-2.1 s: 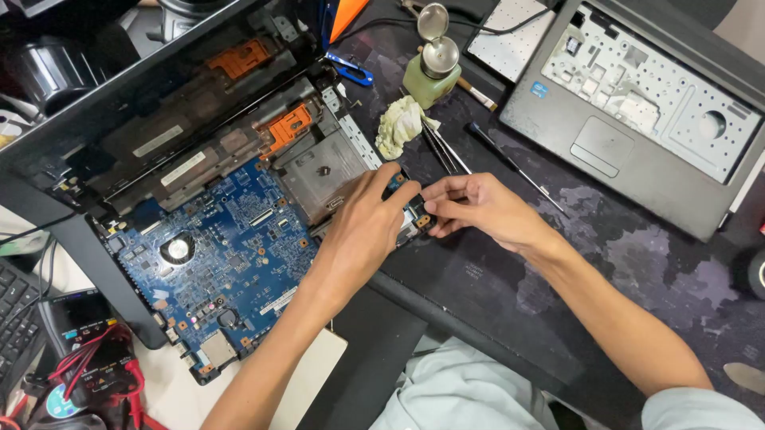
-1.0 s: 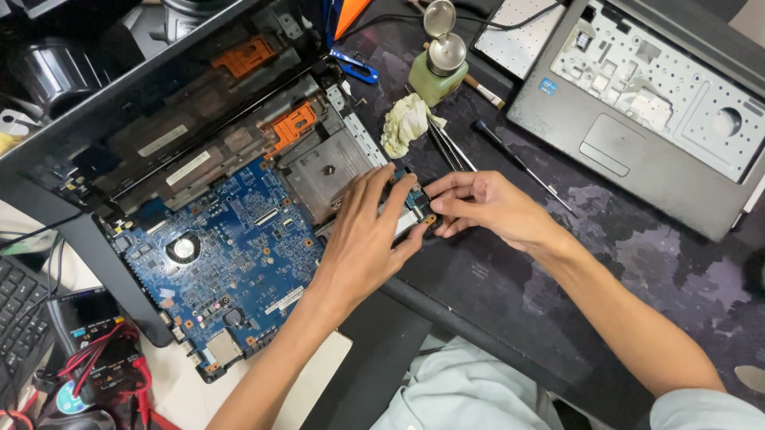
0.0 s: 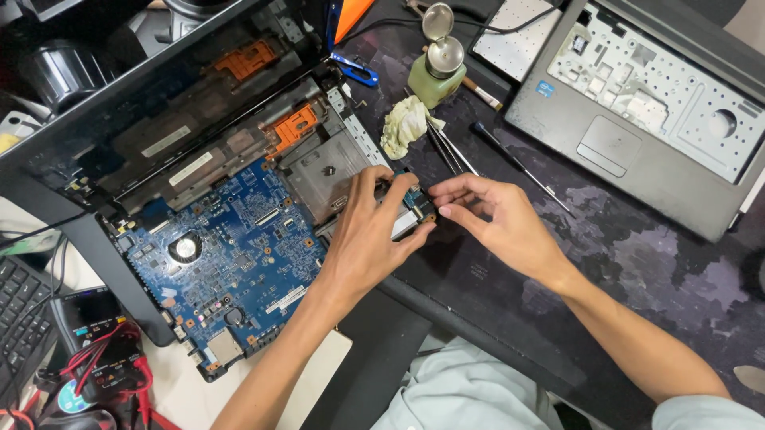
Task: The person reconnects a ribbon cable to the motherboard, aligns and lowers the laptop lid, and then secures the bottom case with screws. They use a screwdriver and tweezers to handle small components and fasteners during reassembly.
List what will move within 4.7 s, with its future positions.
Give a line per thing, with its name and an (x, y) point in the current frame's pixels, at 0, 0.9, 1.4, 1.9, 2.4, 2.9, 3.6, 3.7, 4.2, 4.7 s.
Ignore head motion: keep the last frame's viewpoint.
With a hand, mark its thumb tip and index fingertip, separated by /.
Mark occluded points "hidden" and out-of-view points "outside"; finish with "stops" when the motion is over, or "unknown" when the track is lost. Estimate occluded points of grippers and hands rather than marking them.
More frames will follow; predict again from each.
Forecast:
white ribbon cable: (404, 223) (408, 223) (406, 222) (364, 251) (364, 251) (364, 251) (364, 251) (364, 251) (331, 268) (337, 262)
small blue circuit board: (414, 199) (418, 200) (415, 195) (413, 190) (402, 188) (397, 193) (390, 200) stops
tiny black part: (329, 171) (329, 171) (329, 171) (329, 171) (324, 175) (319, 179) (394, 173) hidden hidden hidden
left hand: (427, 227)/(413, 180) (428, 232)/(418, 180) (428, 229)/(406, 186) (419, 237)/(402, 190) (336, 217)/(332, 184) (268, 235)/(267, 206) (284, 241)/(287, 214) (272, 243)/(272, 214) (294, 313)/(289, 291) (293, 321)/(300, 292)
right hand: (444, 209)/(434, 193) (443, 205)/(434, 195) (433, 213)/(426, 199) (425, 202)/(422, 192) (414, 204)/(416, 192) (331, 185)/(317, 164) (408, 180)/(394, 163) (411, 178)/(397, 163) (321, 295)/(306, 272) (324, 283)/(314, 268)

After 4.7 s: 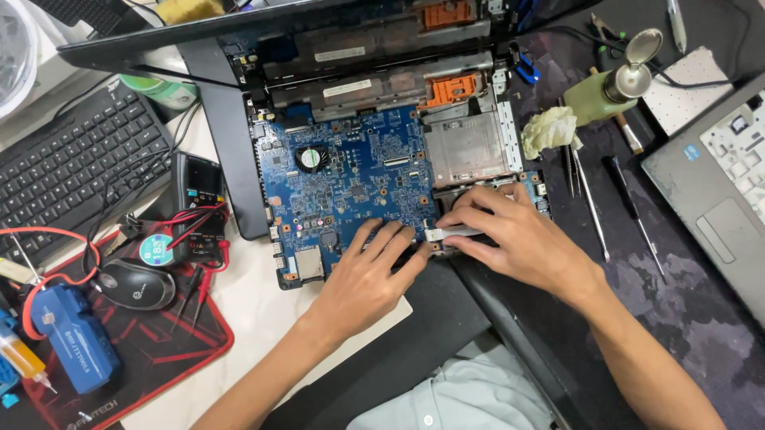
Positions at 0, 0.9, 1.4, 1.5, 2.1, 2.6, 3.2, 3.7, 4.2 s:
white ribbon cable: (454, 233) (461, 234) (456, 234) (457, 234) (454, 236) (478, 227) (507, 224) (533, 220) (536, 226)
left hand: (402, 269)/(423, 245) (414, 272)/(429, 247) (406, 259)/(407, 240) (407, 260)/(411, 239) (410, 260)/(415, 238) (420, 245)/(424, 222) (525, 250)/(526, 237) (548, 234)/(538, 226) (548, 242)/(537, 230)
right hand: (451, 246)/(446, 228) (459, 249)/(449, 228) (457, 249)/(447, 232) (457, 248)/(446, 231) (456, 250)/(445, 233) (475, 239)/(468, 225) (531, 229)/(524, 224) (580, 216)/(559, 215) (564, 224)/(556, 220)

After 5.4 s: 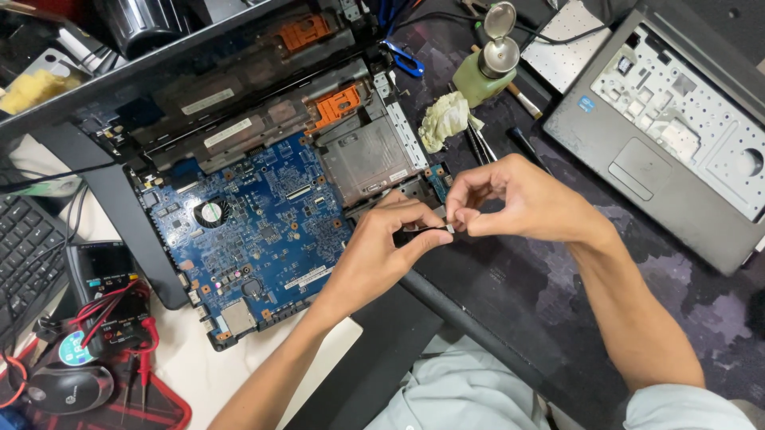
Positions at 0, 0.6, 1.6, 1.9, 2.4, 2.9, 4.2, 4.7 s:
white ribbon cable: (446, 227) (440, 221) (439, 213) (438, 215) (440, 217) (438, 215) (386, 244) (362, 254)
left hand: (446, 242)/(439, 234) (441, 232)/(433, 228) (435, 227)/(431, 226) (434, 229)/(430, 226) (437, 233)/(434, 227) (434, 228)/(431, 226) (356, 274)/(359, 247) (321, 282)/(323, 262)
right hand: (466, 229)/(454, 224) (457, 234)/(449, 225) (461, 227)/(457, 224) (456, 229)/(449, 220) (457, 229)/(452, 220) (467, 214)/(461, 212) (385, 259)/(385, 238) (387, 265)/(360, 257)

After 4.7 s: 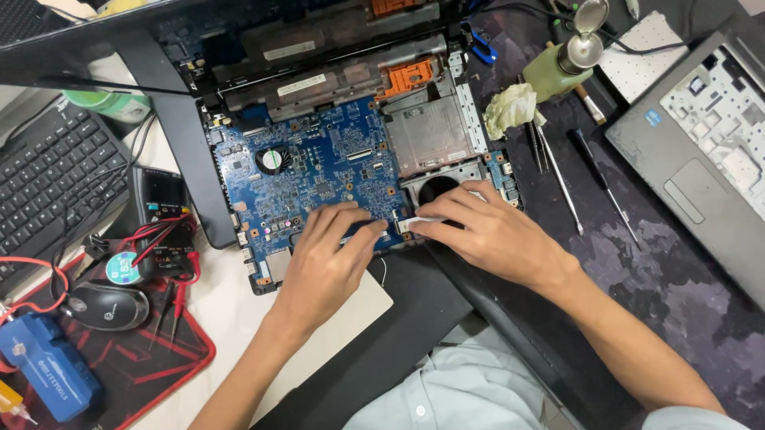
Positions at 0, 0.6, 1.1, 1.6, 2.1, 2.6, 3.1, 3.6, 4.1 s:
crumpled yellowish tissue: (510, 109) (510, 109) (510, 109) (510, 109) (510, 109) (510, 109) (510, 109) (510, 109) (511, 60)
white ribbon cable: (418, 223) (414, 223) (414, 223) (412, 228) (417, 229) (410, 229) (408, 227) (459, 220) (459, 220)
left hand: (372, 244)/(379, 224) (370, 252)/(382, 230) (373, 251)/(384, 229) (376, 257)/(390, 230) (389, 268)/(386, 237) (359, 263)/(382, 233) (365, 260)/(392, 224) (416, 239)/(411, 201) (437, 231)/(438, 203)
right hand: (441, 240)/(416, 227) (440, 241)/(416, 226) (441, 239)/(415, 225) (441, 244)/(419, 230) (426, 268)/(413, 236) (436, 258)/(411, 232) (438, 249)/(414, 227) (506, 180)/(484, 159) (544, 96)/(532, 71)

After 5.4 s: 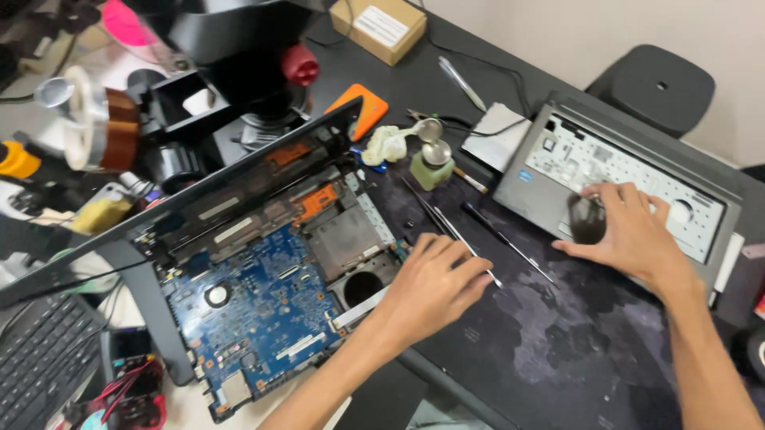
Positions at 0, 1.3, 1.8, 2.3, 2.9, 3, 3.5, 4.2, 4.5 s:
gray laptop palm rest cover: (622, 203) (587, 181) (526, 265) (391, 317) (301, 319) (336, 306) (379, 314) (365, 302) (361, 300)
left hand: (487, 284)/(484, 271) (516, 192)/(525, 175) (446, 285)/(446, 314) (281, 410)/outside (185, 425)/(202, 425) (162, 411)/(194, 423) (130, 309)/(112, 291) (135, 298)/(128, 271) (147, 291)/(133, 267)

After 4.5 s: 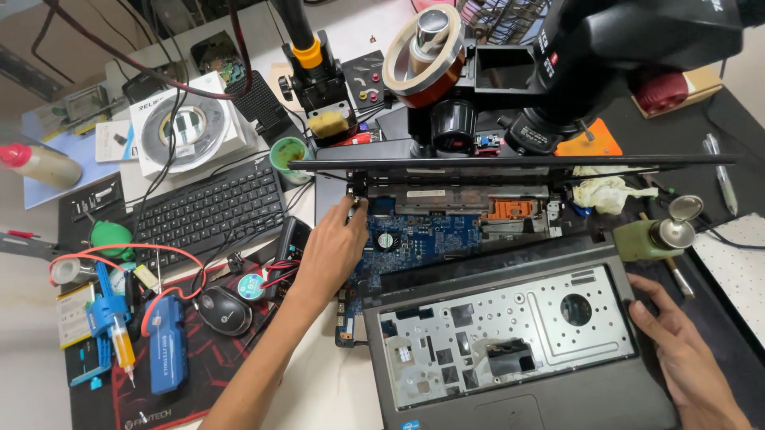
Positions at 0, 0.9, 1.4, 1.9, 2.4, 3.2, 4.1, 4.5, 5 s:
left hand: (363, 226)/(363, 200) (364, 222)/(365, 201) (363, 205)/(357, 192) (364, 200)/(357, 185) (363, 202)/(358, 192) (364, 202)/(359, 183) (372, 194)/(367, 175) (369, 198)/(367, 186) (357, 224)/(348, 201)

